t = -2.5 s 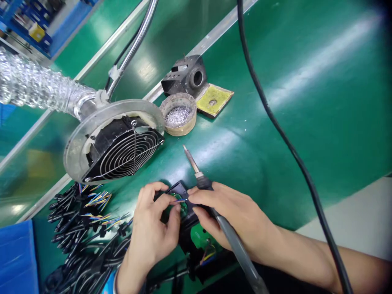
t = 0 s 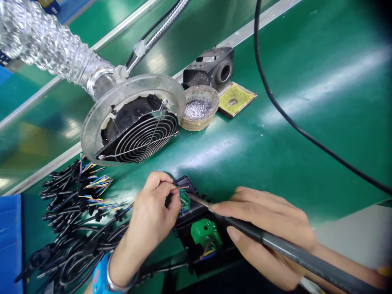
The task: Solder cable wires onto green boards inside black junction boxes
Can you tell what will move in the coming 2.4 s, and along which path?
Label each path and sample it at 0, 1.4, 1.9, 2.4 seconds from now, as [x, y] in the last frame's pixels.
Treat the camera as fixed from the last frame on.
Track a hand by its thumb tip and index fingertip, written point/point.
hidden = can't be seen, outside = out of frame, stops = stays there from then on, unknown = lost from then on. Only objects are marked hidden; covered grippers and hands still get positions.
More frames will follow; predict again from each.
soldering iron: [263, 238] [278, 257] [274, 260] [271, 261]
black junction box with green board: [184, 201] [190, 205] stops
left hand: [173, 191]/[179, 193] [176, 196]/[182, 197] stops
right hand: [235, 223]/[214, 214] [248, 236]/[229, 228] [246, 239]/[226, 231] [245, 240]/[224, 229]

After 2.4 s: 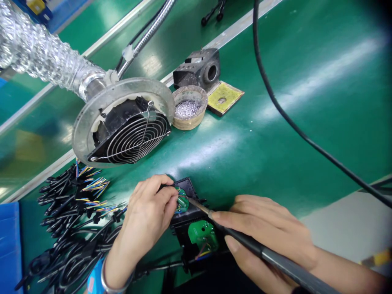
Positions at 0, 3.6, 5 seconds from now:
soldering iron: [257, 249] [227, 236] [265, 248]
black junction box with green board: [183, 201] [166, 182] [166, 182]
black junction box with green board: [202, 241] [189, 251] [209, 263]
left hand: [174, 195]/[177, 194] outside [191, 245]/[182, 244]
right hand: [235, 232]/[214, 222] [193, 219]/[184, 212] [209, 225]/[226, 217]

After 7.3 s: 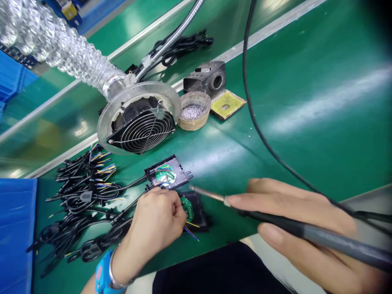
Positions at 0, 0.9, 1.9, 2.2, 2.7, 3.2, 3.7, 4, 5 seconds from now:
soldering iron: [294, 228] [259, 216] [266, 215] [233, 240] [216, 228] [279, 230] [260, 225] [259, 229] [238, 225]
left hand: [173, 207]/[176, 215] [173, 206]/[175, 214] [173, 206]/[176, 215] [174, 205]/[177, 213] [177, 202]/[182, 208] [176, 198]/[180, 204] [178, 196]/[180, 204] [177, 196]/[180, 204] [182, 198]/[184, 200]
right hand: [253, 218]/[226, 200] [228, 215]/[211, 213] [233, 205]/[229, 181] [210, 224]/[206, 229] [202, 204]/[187, 204] [244, 223]/[222, 208] [234, 216]/[215, 211] [234, 216]/[215, 215] [209, 205]/[204, 202]

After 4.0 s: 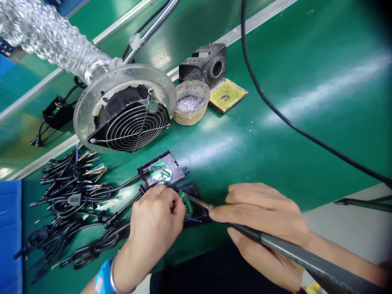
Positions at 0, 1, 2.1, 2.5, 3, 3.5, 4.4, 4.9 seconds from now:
soldering iron: [263, 238] [238, 231] [269, 221] [278, 222] [288, 226] [271, 217] [238, 219] [240, 216]
left hand: [173, 197]/[175, 205] [177, 199]/[180, 202] [175, 196]/[177, 205] [174, 195]/[176, 205] [173, 195]/[175, 205] [174, 196]/[176, 204] [184, 201]/[192, 195] [185, 209]/[192, 208]
right hand: [234, 222]/[214, 222] [207, 208]/[201, 207] [235, 212]/[216, 208] [242, 211]/[221, 206] [248, 212]/[233, 198] [234, 203]/[233, 185] [208, 202]/[204, 196] [212, 200]/[208, 194]

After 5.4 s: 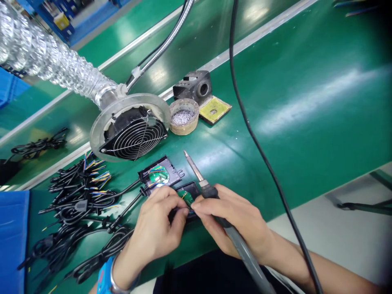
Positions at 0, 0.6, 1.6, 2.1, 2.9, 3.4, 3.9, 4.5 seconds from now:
soldering iron: [227, 227] [221, 221] [299, 243] [257, 238] [266, 258] [242, 225] [226, 227] [216, 231]
black junction box with green board: [185, 203] [188, 204] [187, 208] [187, 208] [187, 208] [187, 208] [186, 210] [186, 214]
left hand: [183, 209]/[187, 214] [185, 205]/[189, 205] [176, 199]/[181, 203] [176, 200]/[181, 204] [176, 200]/[180, 205] [176, 200]/[180, 205] [181, 208]/[186, 208] [180, 205]/[186, 207]
right hand: [203, 210]/[194, 211] [202, 203]/[190, 197] [257, 228]/[232, 208] [233, 224]/[212, 215] [239, 240]/[221, 229] [210, 209]/[204, 196] [204, 208]/[196, 203] [203, 214]/[188, 204]

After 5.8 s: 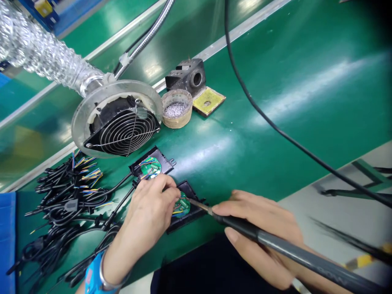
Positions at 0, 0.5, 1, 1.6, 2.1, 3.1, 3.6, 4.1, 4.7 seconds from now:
soldering iron: [260, 236] [261, 243] [269, 249] [287, 255] [302, 167] [221, 88] [222, 97] stops
black junction box with green board: [182, 205] [182, 206] [183, 208] [184, 207] [184, 210] [184, 211] [179, 212] [172, 223] [174, 215]
bundled black power cable: [88, 261] [88, 261] [88, 261] [88, 261] [88, 261] [88, 261] [93, 263] [279, 174] [299, 189]
left hand: [173, 194]/[178, 199] [173, 196]/[178, 196] [173, 197]/[177, 199] [176, 197]/[176, 199] [178, 197]/[178, 201] [181, 200]/[182, 202] [70, 269]/[78, 276] [178, 251]/[159, 221] [178, 229]/[167, 197]
right hand: [231, 225]/[215, 214] [233, 224]/[217, 219] [236, 230]/[220, 221] [249, 237]/[230, 226] [238, 155]/[232, 143] [198, 97]/[201, 80] [129, 239]/[133, 243] [222, 208]/[215, 197] [193, 195]/[187, 193]

